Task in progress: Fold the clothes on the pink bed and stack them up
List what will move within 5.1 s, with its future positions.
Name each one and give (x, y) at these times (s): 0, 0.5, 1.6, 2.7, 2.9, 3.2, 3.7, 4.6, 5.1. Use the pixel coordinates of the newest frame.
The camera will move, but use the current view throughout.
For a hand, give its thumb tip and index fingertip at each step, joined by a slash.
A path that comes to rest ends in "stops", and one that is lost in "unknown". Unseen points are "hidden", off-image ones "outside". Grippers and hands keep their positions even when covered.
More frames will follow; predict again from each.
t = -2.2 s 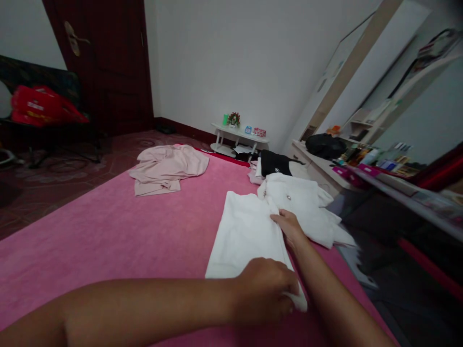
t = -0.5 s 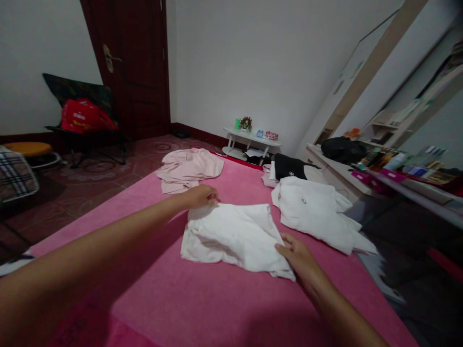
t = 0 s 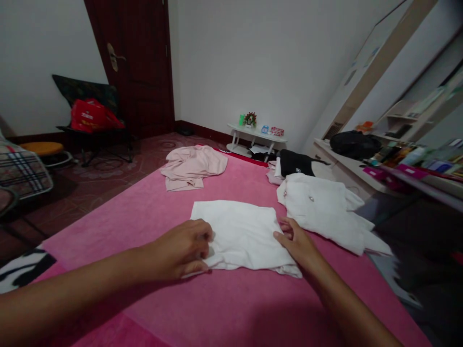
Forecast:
white folded garment: (240, 235) (236, 239) (325, 209) (329, 211) stops
light pink T-shirt: (192, 165) (192, 165) (192, 165) (192, 165) (192, 165) (197, 162) (217, 187) (221, 191) (251, 200)
left hand: (209, 273)/(207, 262) (191, 261)/(181, 264) (285, 210)/(283, 194) (268, 211)/(273, 204) (224, 185)/(222, 172) (190, 174)/(187, 165) (242, 218)/(243, 211) (256, 232)/(250, 217) (223, 202)/(221, 192)
right hand: (276, 232)/(278, 220) (274, 237)/(276, 226) (351, 212)/(355, 204) (294, 198)/(295, 191) (294, 199)/(296, 191) (294, 199)/(296, 191) (282, 206)/(293, 196) (254, 209)/(257, 201) (284, 208)/(289, 202)

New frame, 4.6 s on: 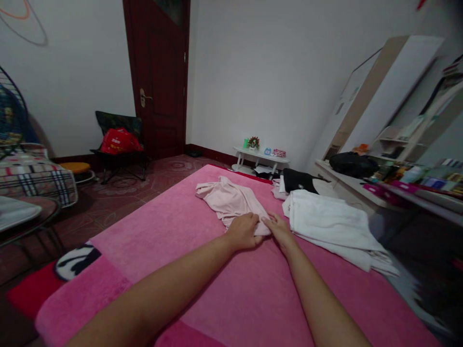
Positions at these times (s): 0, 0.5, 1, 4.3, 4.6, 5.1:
light pink T-shirt: (233, 201) (259, 211) (273, 211) (248, 261) (248, 243) (249, 238)
left hand: (264, 238)/(259, 225) (234, 212)/(232, 204) (235, 206)/(239, 200) (228, 233)/(230, 215) (214, 193)/(211, 197) (212, 188)/(207, 190)
right hand: (262, 218)/(264, 213) (289, 219)/(294, 214) (298, 192)/(302, 185) unknown

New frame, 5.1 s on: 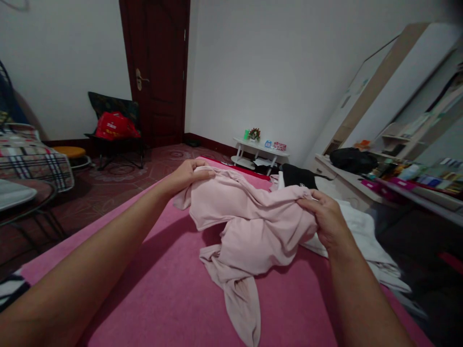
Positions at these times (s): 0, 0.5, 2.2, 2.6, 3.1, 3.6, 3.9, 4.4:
light pink T-shirt: (250, 227) (235, 222) (243, 207) (240, 206) (239, 206) (224, 268) stops
left hand: (214, 177)/(209, 178) (199, 179)/(197, 166) (204, 169)/(201, 165) (208, 228)/(220, 213) (198, 212)/(202, 218) (240, 206)/(244, 204) (245, 226)/(246, 211) (246, 225)/(246, 210)
right hand: (297, 202)/(299, 195) (265, 223)/(256, 200) (274, 209)/(277, 207) (280, 243)/(271, 226) (301, 251)/(292, 257) (247, 226)/(235, 216) (260, 218)/(258, 212) (249, 208)/(248, 202)

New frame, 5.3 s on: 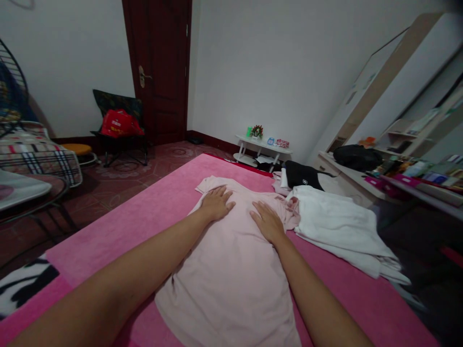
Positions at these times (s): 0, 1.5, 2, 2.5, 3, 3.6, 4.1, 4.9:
left hand: (235, 202)/(232, 192) (219, 176)/(221, 171) (250, 204)/(249, 203) (248, 215)/(250, 204) (231, 214)/(232, 204) (236, 219)/(242, 203) (196, 208)/(207, 204) (205, 244)/(200, 259)
right hand: (252, 212)/(253, 203) (256, 211)/(255, 205) (282, 217)/(285, 216) (295, 217)/(295, 217) (259, 237)/(254, 222) (248, 221)/(246, 214) (287, 255)/(268, 243) (284, 274)/(282, 282)

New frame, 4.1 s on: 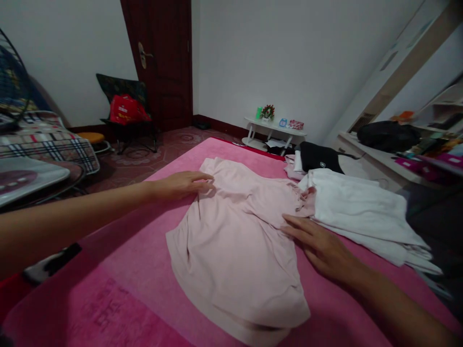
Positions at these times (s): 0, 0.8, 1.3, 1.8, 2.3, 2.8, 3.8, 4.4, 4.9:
light pink T-shirt: (239, 236) (248, 245) (255, 209) (254, 214) (254, 209) (254, 200) (257, 182) stops
left hand: (204, 192)/(216, 188) (214, 228)/(209, 243) (216, 192)/(215, 178) (253, 209)/(255, 199) (231, 184)/(230, 176) (232, 167)/(229, 163) (220, 192)/(219, 191) (209, 177)/(207, 178) (227, 193)/(235, 178)
right hand: (301, 240)/(281, 228) (300, 261)/(299, 269) (298, 220)/(298, 210) (261, 211)/(257, 198) (288, 203)/(297, 191) (292, 185)/(293, 180) (293, 205)/(298, 212) (315, 208)/(318, 213) (292, 209)/(282, 193)

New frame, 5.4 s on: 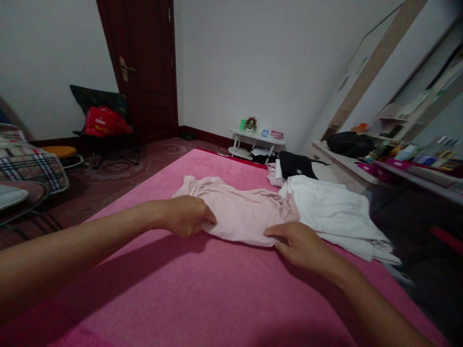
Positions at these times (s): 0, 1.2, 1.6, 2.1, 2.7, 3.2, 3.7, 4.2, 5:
light pink T-shirt: (239, 212) (241, 214) (236, 217) (234, 213) (233, 214) (234, 213) (248, 217) (262, 222) (261, 225)
left hand: (203, 226)/(214, 224) (242, 209)/(243, 199) (235, 204)/(235, 196) (192, 188)/(186, 177) (182, 179)/(172, 175) (185, 183)/(186, 182) (246, 149)/(245, 148) (256, 195)/(259, 188) (264, 217)/(264, 227)
right hand: (279, 243)/(263, 235) (264, 196)/(264, 189) (241, 203)/(239, 196) (241, 203)/(239, 195) (241, 203)/(239, 196) (243, 199)/(239, 196) (264, 181)/(246, 187) (287, 195)/(286, 196) (269, 208)/(269, 208)

